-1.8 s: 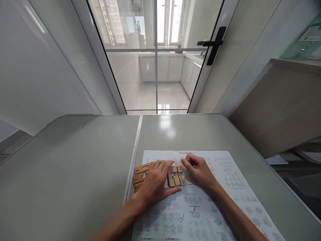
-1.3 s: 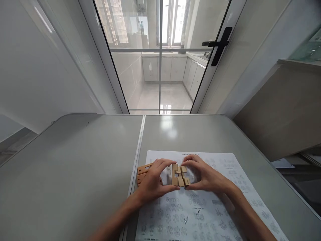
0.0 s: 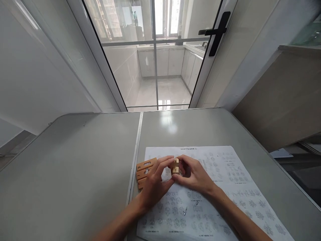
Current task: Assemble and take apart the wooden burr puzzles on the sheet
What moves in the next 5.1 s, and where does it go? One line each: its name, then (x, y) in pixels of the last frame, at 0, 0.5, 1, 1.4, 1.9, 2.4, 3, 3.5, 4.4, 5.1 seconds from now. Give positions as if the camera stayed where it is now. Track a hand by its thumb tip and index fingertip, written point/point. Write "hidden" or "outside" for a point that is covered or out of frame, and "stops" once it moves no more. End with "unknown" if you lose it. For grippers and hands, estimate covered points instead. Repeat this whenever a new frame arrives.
left hand: (173, 174)/(175, 161) (173, 174)/(175, 161) (178, 179)/(178, 164) (179, 183)/(173, 157) (180, 185)/(173, 159) (178, 180)/(171, 157) (178, 179)/(172, 156) (178, 178)/(172, 156) (180, 183)/(174, 157) (181, 187)/(175, 159)
right hand: (173, 175)/(175, 168) (173, 177)/(177, 169) (172, 174)/(180, 170) (179, 160)/(176, 163) (178, 159)/(177, 165) (177, 158)/(175, 165) (176, 159)/(175, 166) (176, 158)/(175, 167) (178, 159)/(183, 170) (178, 162)/(180, 171)

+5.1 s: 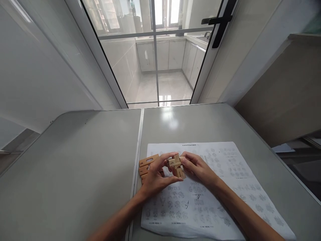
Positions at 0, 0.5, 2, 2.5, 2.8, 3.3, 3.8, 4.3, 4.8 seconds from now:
light wooden burr puzzle: (177, 166) (177, 167) (176, 165) (175, 163) (172, 159) (174, 162) (173, 159) (176, 160) (179, 163)
left hand: (183, 183)/(177, 156) (184, 183)/(177, 156) (183, 178)/(175, 159) (181, 174)/(174, 156) (175, 166)/(169, 150) (177, 169)/(172, 152) (178, 170)/(171, 150) (182, 173)/(173, 149) (183, 178)/(179, 155)
right hand: (180, 159)/(181, 167) (181, 159)/(183, 168) (180, 160)/(179, 164) (185, 156)/(181, 161) (179, 162)/(181, 161) (177, 163)/(184, 168) (176, 174)/(173, 157) (185, 162)/(175, 158) (184, 163)/(176, 158)

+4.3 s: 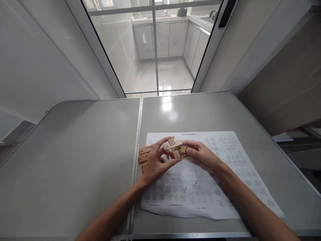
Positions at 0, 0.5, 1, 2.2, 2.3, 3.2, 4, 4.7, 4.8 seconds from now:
light wooden burr puzzle: (175, 148) (178, 151) (180, 152) (178, 146) (182, 138) (208, 129) stops
brown wooden slat with oval slot: (147, 149) (147, 149) (147, 149) (147, 149) (147, 149) (147, 149) (155, 152) (160, 153) (162, 153)
brown notched wooden slat: (144, 157) (144, 157) (144, 157) (144, 157) (144, 157) (144, 157) (157, 157) (162, 161) (163, 160)
brown notched wooden slat: (144, 167) (144, 167) (144, 167) (144, 167) (144, 167) hidden (158, 165) (162, 171) (161, 170)
left hand: (180, 160)/(172, 138) (182, 165)/(177, 143) (184, 167)/(180, 144) (180, 161)/(171, 139) (175, 156)/(167, 137) (173, 152)/(167, 142) (152, 141)/(159, 141) (162, 146)/(162, 145) (163, 147)/(162, 147)
right hand: (184, 150)/(174, 147) (183, 151)/(175, 147) (180, 155)/(174, 147) (184, 142)/(189, 160) (188, 137)/(188, 153) (205, 128)/(202, 131) (185, 140)/(186, 143) (168, 176)/(167, 167) (168, 171)/(166, 166)

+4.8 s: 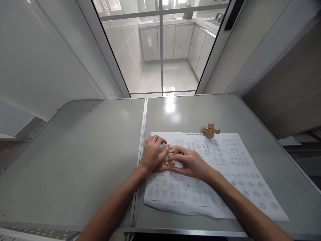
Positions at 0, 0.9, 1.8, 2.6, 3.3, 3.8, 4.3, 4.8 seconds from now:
brown wooden slat with oval slot: (166, 149) (164, 141) (164, 133) (165, 132) (166, 134) stops
brown notched wooden slat: (165, 166) (167, 160) (167, 163) (174, 140) stops
left hand: (167, 145)/(166, 145) (165, 141)/(160, 143) (160, 134)/(164, 135) (163, 139)/(164, 132) (163, 142)/(165, 132) (166, 144)/(167, 132) stops
right hand: (171, 169)/(169, 163) (173, 162)/(175, 157) (174, 162)/(174, 163) (180, 143)/(183, 148) (181, 142)/(184, 148) (180, 143)/(184, 148) stops

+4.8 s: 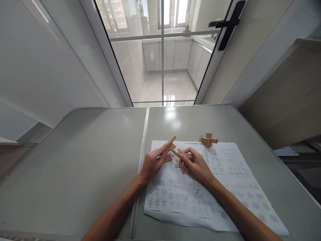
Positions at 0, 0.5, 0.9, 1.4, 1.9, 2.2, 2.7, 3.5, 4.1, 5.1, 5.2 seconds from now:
brown wooden slat with oval slot: (169, 145) (170, 145) (170, 146) (172, 147) (173, 148) (173, 147) (174, 148) (173, 147) (168, 142) (162, 143) (164, 145)
brown notched wooden slat: (167, 159) (167, 159) (167, 159) (167, 159) (167, 159) (167, 159) (167, 159) (167, 159) (166, 163) (180, 146) (180, 148)
brown notched wooden slat: (176, 151) (176, 151) (176, 150) (174, 150) (175, 150) (174, 150) (174, 150) (174, 149) (169, 146) (160, 147) (163, 150)
left hand: (167, 153)/(169, 142) (167, 153)/(170, 142) (167, 153)/(171, 142) (170, 155)/(174, 142) (170, 154)/(173, 145) (171, 156)/(173, 144) (170, 155)/(174, 145) (169, 154)/(172, 144) (165, 147)/(166, 140) (156, 146)/(160, 143) (159, 148)/(162, 144)
right hand: (180, 154)/(183, 159) (180, 154)/(184, 159) (180, 154)/(184, 159) (179, 155)/(183, 159) (179, 155)/(175, 157) (179, 155)/(173, 153) (178, 156)/(175, 159) (177, 157)/(174, 158) (172, 165)/(168, 159) (186, 150)/(186, 149) (185, 151)/(184, 149)

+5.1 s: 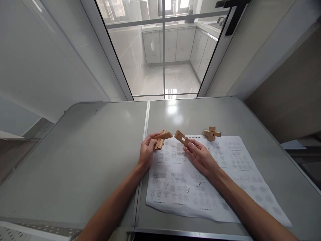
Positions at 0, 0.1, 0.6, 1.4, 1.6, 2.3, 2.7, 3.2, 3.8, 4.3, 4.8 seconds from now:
brown wooden slat with oval slot: (163, 137) (165, 139) (166, 142) (172, 149) (172, 149) (173, 145) (173, 146) (176, 147) (179, 149) (179, 151) (190, 140)
brown notched wooden slat: (182, 139) (182, 141) (178, 143) (175, 148) (176, 148) (177, 143) (177, 144) (177, 145) (173, 148) (172, 151) (189, 141)
brown notched wooden slat: (160, 141) (164, 143) (168, 148) (169, 152) (169, 153) (173, 150) (173, 151) (175, 153) (177, 155) (176, 155) (190, 140)
left hand: (157, 140)/(160, 136) (160, 141)/(163, 138) (165, 144)/(167, 141) (166, 145)/(173, 138) (166, 143)/(174, 142) (182, 163)/(178, 143) (182, 165)/(177, 144) (173, 146)/(174, 137) (172, 149)/(177, 142) (183, 171)/(177, 142) (182, 160)/(174, 134)
right hand: (188, 143)/(187, 142) (187, 144)/(185, 143) (184, 146)/(181, 145) (179, 151)/(178, 151) (180, 151)/(180, 151) (183, 148)/(182, 146) (183, 149)/(182, 148) (183, 149)/(181, 148) (180, 152)/(176, 149) (180, 156)/(176, 155) (196, 141)/(195, 140)

